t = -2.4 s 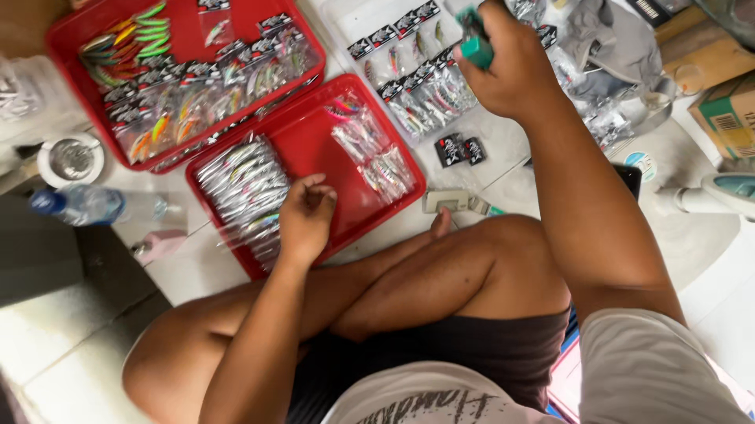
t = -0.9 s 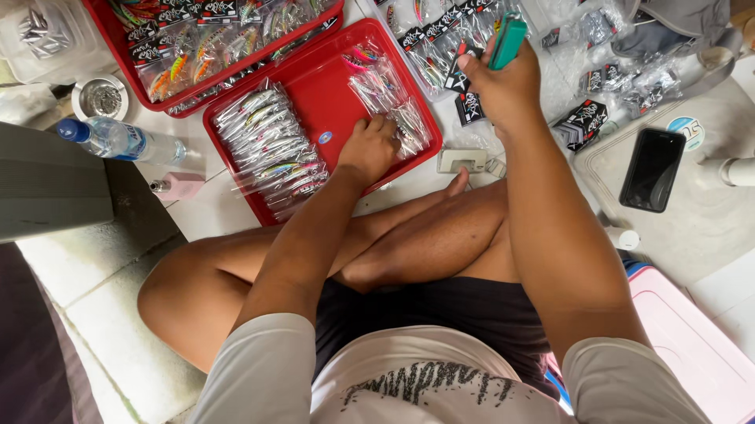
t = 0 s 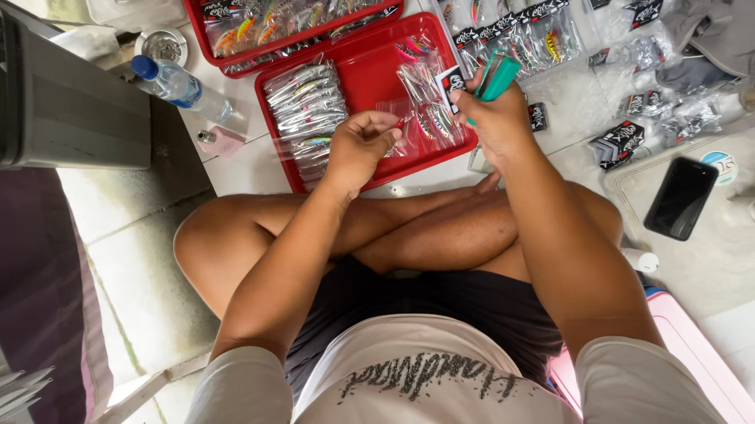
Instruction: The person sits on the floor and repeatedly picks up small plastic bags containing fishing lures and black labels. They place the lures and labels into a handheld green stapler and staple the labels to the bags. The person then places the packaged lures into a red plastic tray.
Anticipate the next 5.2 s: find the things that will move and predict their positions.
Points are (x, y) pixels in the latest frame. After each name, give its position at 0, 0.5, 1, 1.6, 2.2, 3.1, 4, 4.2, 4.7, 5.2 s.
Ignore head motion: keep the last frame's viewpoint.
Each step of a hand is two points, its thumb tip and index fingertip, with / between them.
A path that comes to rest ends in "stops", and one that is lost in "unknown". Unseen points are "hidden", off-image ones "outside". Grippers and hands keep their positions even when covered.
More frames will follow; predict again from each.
green handheld stapler: (497, 77) (470, 94) (450, 99) (434, 109) (434, 109) (445, 103) (447, 81) (435, 90) (416, 121) (413, 128)
small clear bag with multicolored lure: (396, 127) (399, 137) (405, 143) (392, 148) (391, 146) (396, 151) (385, 137) (387, 138) (384, 138) hidden
black printed label: (452, 88) (429, 100) (414, 113) (394, 118) (391, 111) (396, 115) (390, 103) (394, 106) (395, 117) (395, 121)
left hand: (398, 133)/(397, 123) (406, 135)/(404, 130) (410, 138)/(410, 132) (387, 118)/(390, 123) (385, 112)/(387, 108) (392, 122)/(390, 123) (380, 112)/(385, 117) (384, 114)/(387, 120) (384, 123)/(382, 139) (381, 127)/(377, 146)
right hand: (455, 94)/(472, 85) (428, 111)/(449, 99) (419, 119)/(436, 106) (397, 138)/(420, 120) (402, 131)/(424, 117) (409, 115)/(430, 111) (432, 96)/(453, 62) (428, 105)/(431, 71) (423, 135)/(410, 108) (423, 140)/(418, 116)

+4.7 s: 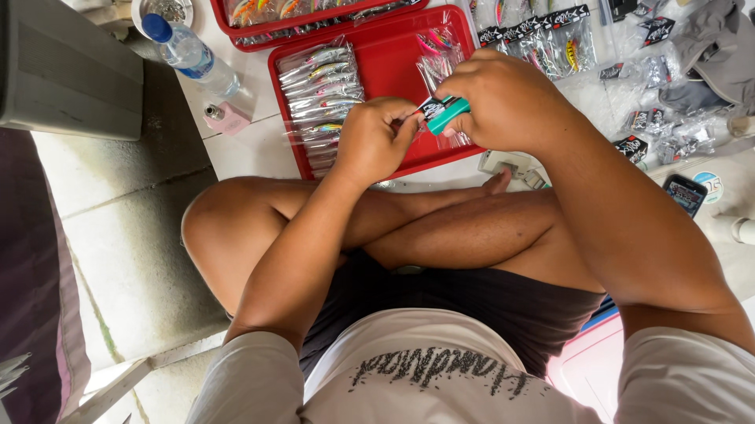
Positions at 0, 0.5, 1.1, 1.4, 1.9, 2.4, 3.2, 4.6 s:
green handheld stapler: (447, 114) (442, 121) (441, 123) (441, 122) (442, 123) (447, 119) (460, 48) (536, 83)
small clear bag with multicolored lure: (419, 130) hidden hidden hidden hidden hidden (428, 77) hidden
black printed label: (433, 108) (431, 113) (431, 115) (430, 114) (431, 116) (432, 116) (418, 38) hidden
left hand: (420, 114)/(416, 131) (414, 118)/(408, 137) (414, 121)/(411, 137) (413, 121)/(410, 135) (413, 124)/(414, 137) (439, 138)/(427, 141) (391, 81)/(385, 73) (408, 123)/(414, 118)
right hand: (453, 130)/(443, 100) (451, 135)/(448, 110) (449, 137)/(447, 113) (448, 138)/(442, 109) (455, 131)/(440, 113) (455, 132)/(448, 117) (433, 74)/(443, 63) (542, 107)/(548, 105)

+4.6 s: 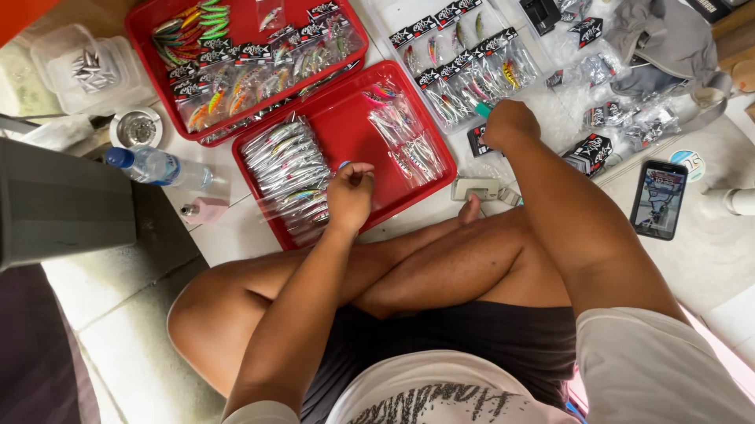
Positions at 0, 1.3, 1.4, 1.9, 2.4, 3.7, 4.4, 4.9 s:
green handheld stapler: (483, 110) (517, 87) (514, 90) (472, 108) (425, 147) (407, 151) stops
small clear bag with pink lure: (409, 167) (415, 168) (414, 168) (360, 163) (378, 182) (368, 184) stops
black printed label: (479, 140) (473, 96) (470, 97) (433, 112) (388, 154) (358, 150) stops
left hand: (369, 175)/(373, 169) (404, 170)/(407, 177) (406, 167)/(407, 173) (360, 161)/(361, 153) (381, 178)/(379, 171) (355, 159)/(357, 157) stops
right hand: (494, 130)/(500, 126) (473, 96)/(490, 96) (471, 99)/(488, 97) (436, 113)/(448, 106) (393, 165)/(411, 153) (378, 171)/(394, 162) stops

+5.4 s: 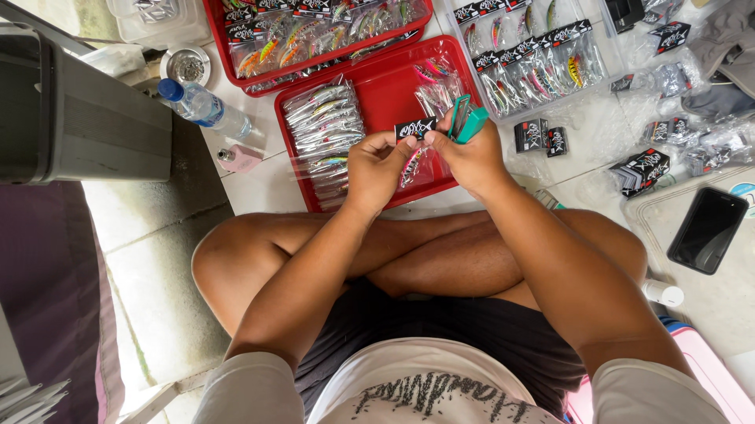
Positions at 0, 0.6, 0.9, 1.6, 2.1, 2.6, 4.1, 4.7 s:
green handheld stapler: (466, 120) (439, 132) (432, 166) (429, 172) (425, 169) (432, 153) outside (453, 82)
small clear bag with pink lure: (412, 164) (399, 174) (404, 179) hidden hidden (391, 184) outside (549, 12)
black printed label: (415, 130) (411, 149) (413, 163) (415, 165) (408, 165) (404, 153) outside outside
left hand: (416, 138)/(414, 137) (402, 154)/(403, 153) (402, 168)/(403, 165) (405, 170)/(406, 168) (411, 190)/(408, 167) (405, 173)/(410, 156) (403, 131)/(408, 128) (398, 132)/(402, 128)
right hand: (433, 133)/(448, 131) (430, 153)/(439, 119) (425, 182)/(425, 155) (428, 187)/(428, 165) (419, 186)/(426, 165) (423, 173)/(428, 138) outside (467, 100)/(456, 85)

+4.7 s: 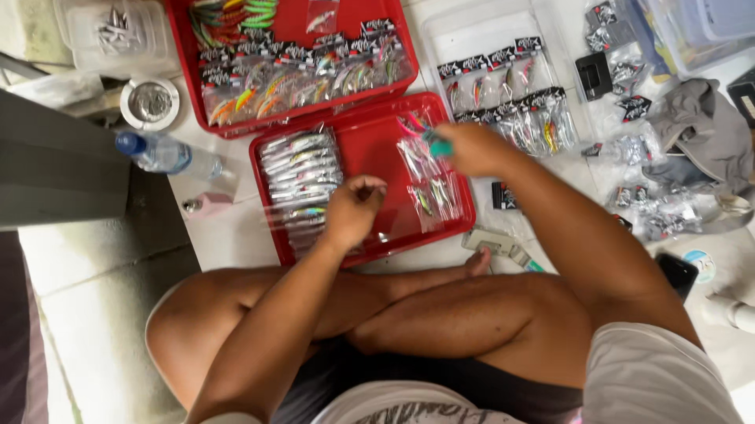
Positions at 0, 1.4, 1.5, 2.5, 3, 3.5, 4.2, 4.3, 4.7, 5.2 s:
green handheld stapler: (438, 145) (524, 179) (529, 176) (498, 188) (458, 200) (447, 199) (436, 205) (435, 204) (441, 204) (455, 195)
small clear bag with green lure: (422, 205) (386, 184) (378, 180) (389, 195) (402, 209) (407, 221) (394, 220) (394, 220) (392, 220) (402, 222)
black printed label: (505, 196) (505, 196) (505, 196) (456, 186) (413, 203) (406, 205) (394, 194) (393, 195) (394, 195) (404, 196)
left hand: (381, 190)/(384, 185) (383, 201)/(385, 198) (377, 195)/(379, 191) (397, 212)/(397, 203) (417, 220)/(414, 210) (412, 211)/(407, 201) (396, 199)/(396, 200) (396, 199)/(395, 200) (396, 200)/(395, 203) (404, 207)/(405, 205)
right hand: (451, 164)/(440, 148) (514, 196)/(531, 186) (519, 194)/(534, 185) (464, 201)/(477, 191) (430, 211)/(438, 199) (425, 210)/(430, 199) (405, 220)/(421, 210) (405, 221)/(421, 211) (405, 216)/(424, 206) (421, 201)/(437, 198)

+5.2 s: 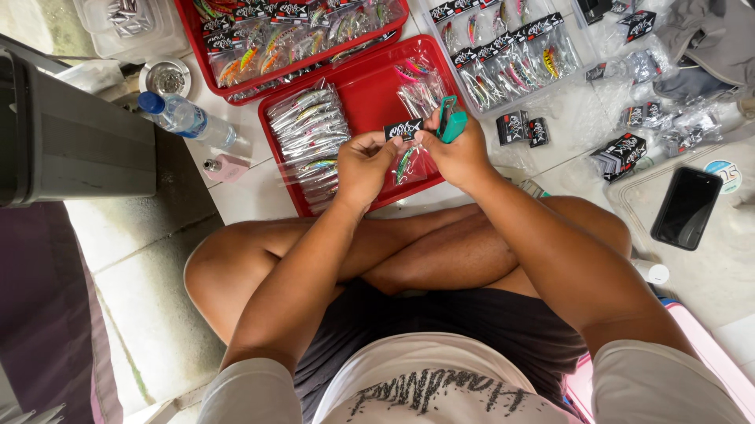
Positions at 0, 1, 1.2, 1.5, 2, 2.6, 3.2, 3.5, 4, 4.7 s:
green handheld stapler: (452, 120) (423, 154) (416, 160) (416, 163) (413, 161) (417, 153) (420, 137) (450, 89) outside (432, 86)
small clear bag with green lure: (406, 163) (392, 172) hidden hidden hidden hidden (389, 150) (415, 106) outside outside
black printed label: (403, 130) (401, 150) (405, 152) (406, 155) (399, 156) (400, 144) (378, 123) (399, 89) outside outside
left hand: (403, 137)/(404, 135) (391, 156)/(392, 151) (394, 160)/(394, 157) (395, 164)/(393, 161) (396, 181)/(393, 164) (400, 169)/(401, 146) (391, 132)/(384, 119) (383, 123)/(373, 100) (392, 132)/(396, 127) (393, 137)/(395, 132)
right hand: (419, 132)/(435, 126) (416, 172)/(418, 141) (413, 176)/(412, 152) (414, 177)/(413, 155) (409, 177)/(410, 153) (414, 168)/(411, 139) (396, 163)/(409, 134) (429, 114)/(436, 94) outside (447, 100)/(439, 88)

